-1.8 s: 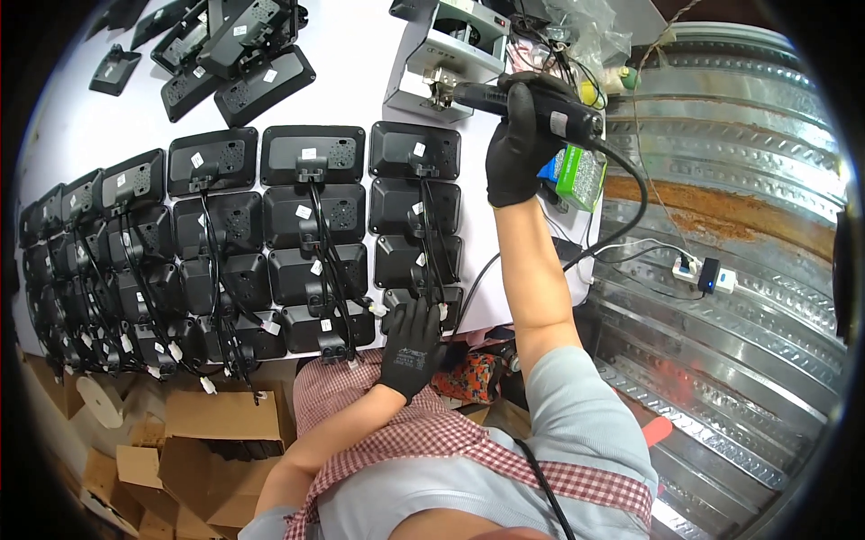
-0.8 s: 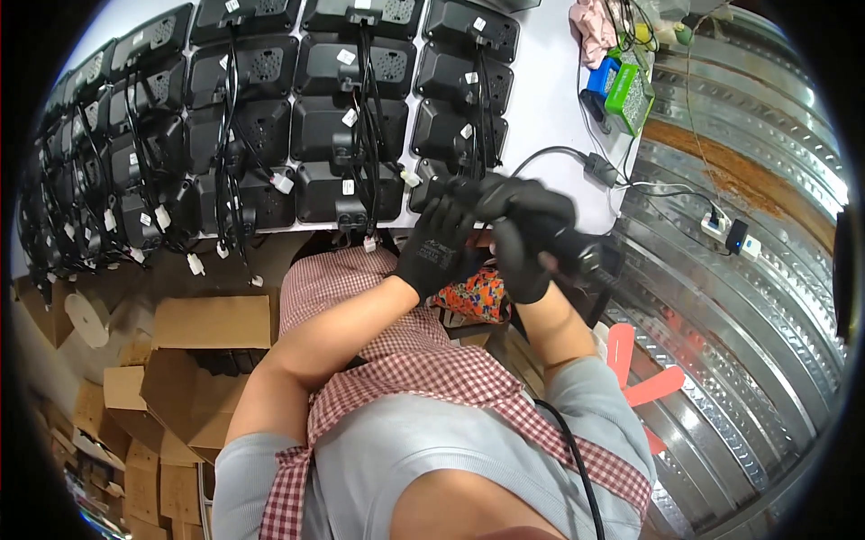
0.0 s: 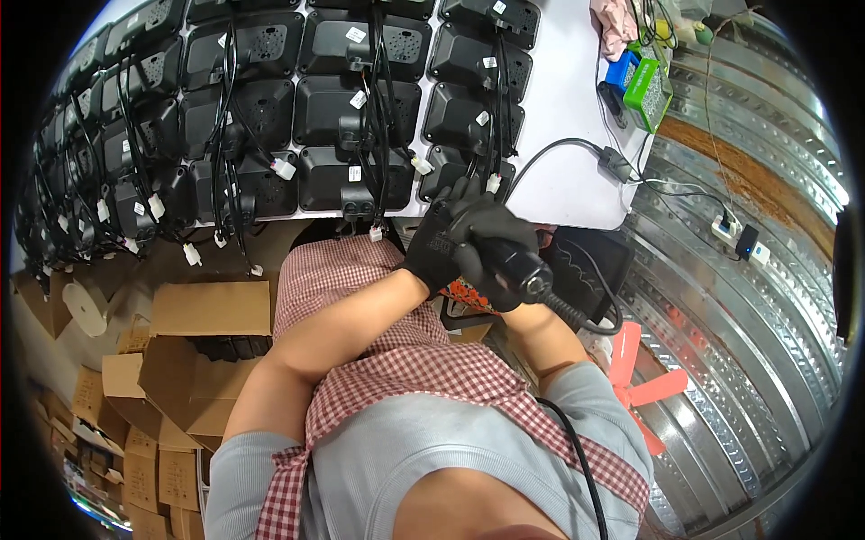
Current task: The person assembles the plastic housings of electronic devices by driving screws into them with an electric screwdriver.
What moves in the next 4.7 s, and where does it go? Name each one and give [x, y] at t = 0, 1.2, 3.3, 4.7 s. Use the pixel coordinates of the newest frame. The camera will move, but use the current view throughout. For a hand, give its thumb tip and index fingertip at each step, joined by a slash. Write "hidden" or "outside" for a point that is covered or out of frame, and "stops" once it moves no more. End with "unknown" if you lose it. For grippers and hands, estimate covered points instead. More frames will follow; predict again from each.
black corded electric screwdriver: [500, 255] [517, 209] [536, 204] [571, 155]
left hand: [484, 238]/[491, 198] [483, 247]/[492, 210] [506, 171]/[520, 140] [519, 180]/[533, 154]
right hand: [456, 243]/[473, 209] [470, 211]/[484, 184] [481, 215]/[514, 186] [538, 158]/[550, 130]

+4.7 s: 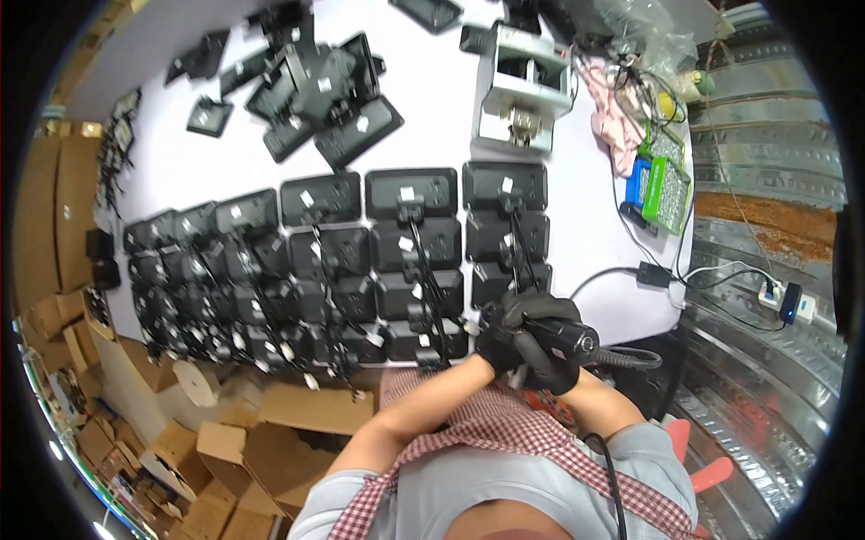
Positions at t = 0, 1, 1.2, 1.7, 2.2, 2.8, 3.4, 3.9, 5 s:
black corded electric screwdriver: [547, 332] [546, 284] [524, 293] [496, 286] [521, 256] [579, 219] [586, 166] [549, 143] [508, 175]
left hand: [542, 333]/[551, 311] [462, 320]/[460, 274] [450, 317]/[449, 269] [420, 302]/[430, 277] [393, 232]/[395, 178] [388, 224]/[400, 162] [389, 224]/[408, 176] [394, 223]/[409, 177] [398, 225]/[412, 178]
right hand: [524, 340]/[528, 320] [517, 288]/[524, 270] [501, 290]/[504, 280] [474, 284]/[477, 272] [501, 249]/[512, 233] [568, 198]/[579, 190] [577, 145]/[597, 140] [517, 130]/[525, 122] [484, 160]/[498, 143]

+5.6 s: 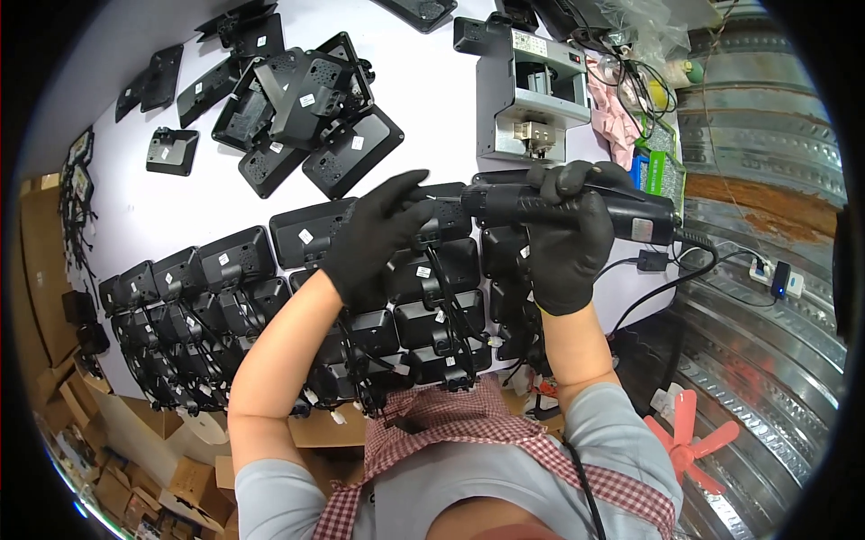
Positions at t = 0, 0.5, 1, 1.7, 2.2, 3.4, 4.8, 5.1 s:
black corded electric screwdriver: [570, 212] [589, 219] [592, 225] [553, 199] [539, 191] [605, 176] [513, 230] [617, 197]
left hand: [430, 211]/[427, 185] [424, 198]/[436, 191] [433, 205]/[436, 196] [400, 240]/[413, 192] [402, 241]/[413, 192] unknown
right hand: [584, 202]/[601, 169] [625, 215]/[643, 180] [629, 215]/[642, 177] [526, 180]/[547, 158] [517, 177]/[527, 158] [586, 154]/[599, 135] [483, 235]/[492, 215] [614, 176]/[632, 165]

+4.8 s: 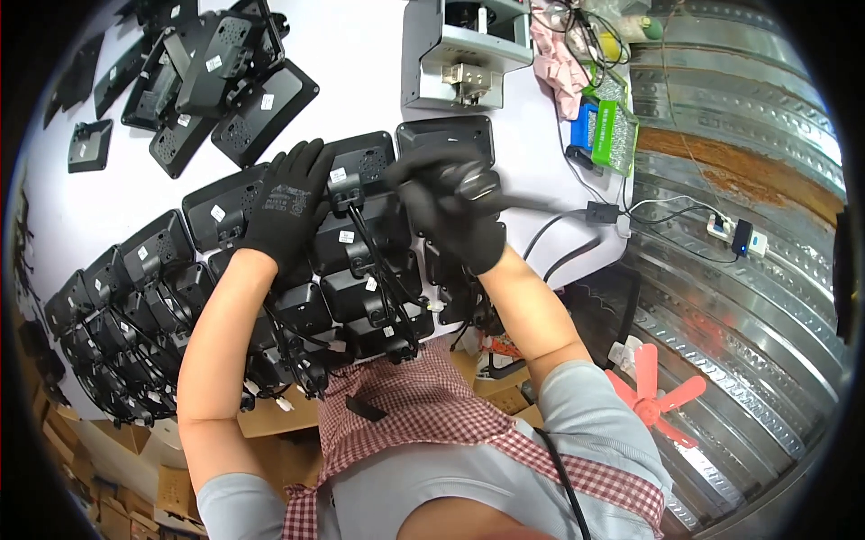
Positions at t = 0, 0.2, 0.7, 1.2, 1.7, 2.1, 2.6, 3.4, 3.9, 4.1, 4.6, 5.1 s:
black corded electric screwdriver: [446, 182] [572, 142] [522, 224] [482, 226] [481, 222] [466, 226] [538, 174] [504, 281] [474, 292] [461, 301] [457, 279] [579, 148]
left hand: [323, 198]/[333, 144] [322, 204]/[333, 149] [331, 240]/[334, 203] [338, 265]/[336, 218] stops
right hand: [411, 190]/[420, 166] [568, 118]/[590, 107] [488, 205]/[505, 187] [447, 215]/[471, 188] [461, 216]/[463, 193] [425, 224]/[443, 203] [501, 154]/[515, 141] [477, 271]/[491, 246] [437, 284]/[461, 270] [423, 287]/[439, 279] [412, 276]/[420, 263] [569, 123]/[592, 111]

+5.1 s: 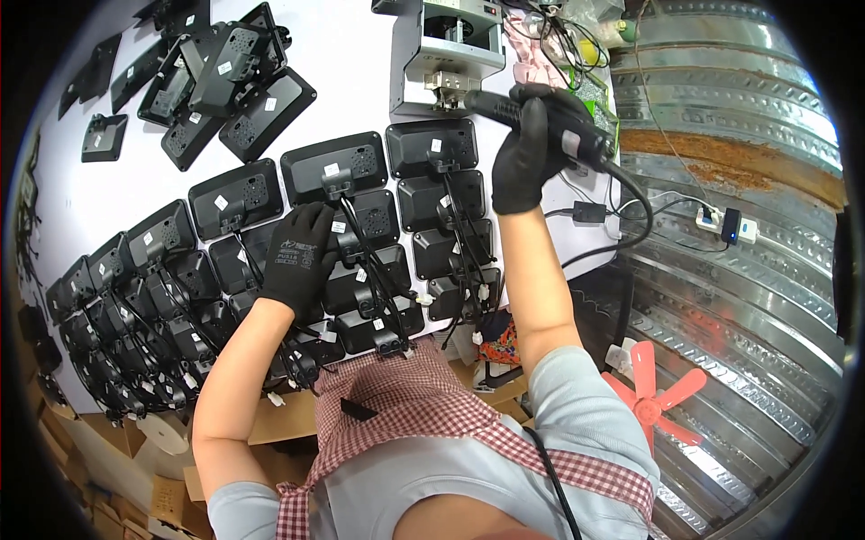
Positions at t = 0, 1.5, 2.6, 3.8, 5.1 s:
black corded electric screwdriver: [541, 126] [449, 284] [518, 207] [451, 300] [569, 263]
left hand: [331, 253]/[329, 210] [344, 303]/[341, 259] [343, 302]/[337, 258] [336, 295]/[335, 256] [378, 348]/[374, 320]
right hand: [529, 104]/[550, 92] [413, 277]/[429, 262] [490, 188]/[493, 180] [422, 302]/[424, 297] [567, 246]/[584, 234]

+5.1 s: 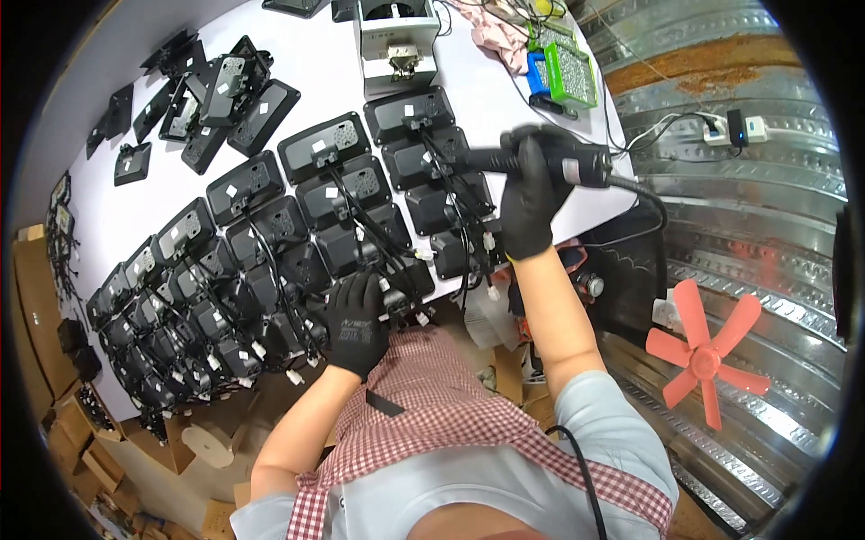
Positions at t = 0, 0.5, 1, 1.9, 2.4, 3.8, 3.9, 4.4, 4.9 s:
black corded electric screwdriver: [537, 162] [450, 44] [456, 64] [474, 254] [470, 252] [469, 45] [450, 44] [502, 158] [497, 289]
right hand: [526, 144]/[541, 129] [425, 28]/[433, 22] [440, 49]/[441, 45] [452, 250]/[462, 227] [448, 249]/[458, 226] [462, 25]/[476, 19] [440, 23]/[451, 19] [486, 142]/[478, 143] [475, 287]/[481, 270]

